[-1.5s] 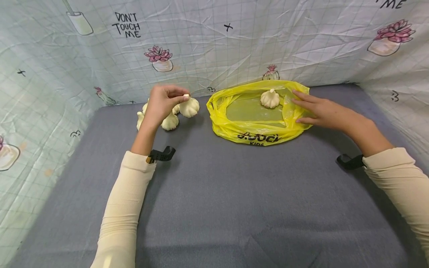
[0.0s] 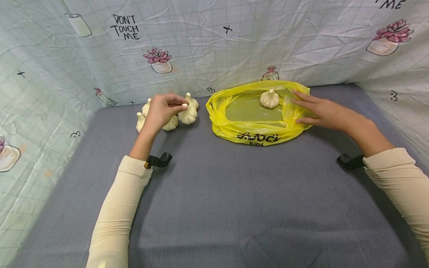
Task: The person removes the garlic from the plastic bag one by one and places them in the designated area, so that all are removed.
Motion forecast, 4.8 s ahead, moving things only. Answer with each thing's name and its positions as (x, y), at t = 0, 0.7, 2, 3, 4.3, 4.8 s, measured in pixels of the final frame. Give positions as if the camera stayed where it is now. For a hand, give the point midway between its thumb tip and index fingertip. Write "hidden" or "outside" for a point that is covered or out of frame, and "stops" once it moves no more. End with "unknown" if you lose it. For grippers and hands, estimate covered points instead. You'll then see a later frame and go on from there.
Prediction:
white garlic bulb: (269, 99) (269, 99) (269, 99) (269, 99) (270, 98) (261, 95)
left hand: (185, 105) (186, 109) (215, 97) (271, 87) (273, 87) (262, 83)

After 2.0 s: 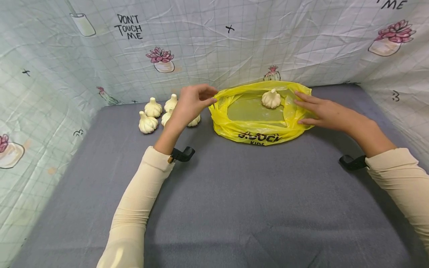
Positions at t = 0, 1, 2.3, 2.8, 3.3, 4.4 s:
white garlic bulb: (271, 99) (271, 99) (271, 98) (262, 95) (249, 99) (211, 112)
left hand: (217, 96) (272, 87) (274, 87) (264, 83) (249, 87) (209, 101)

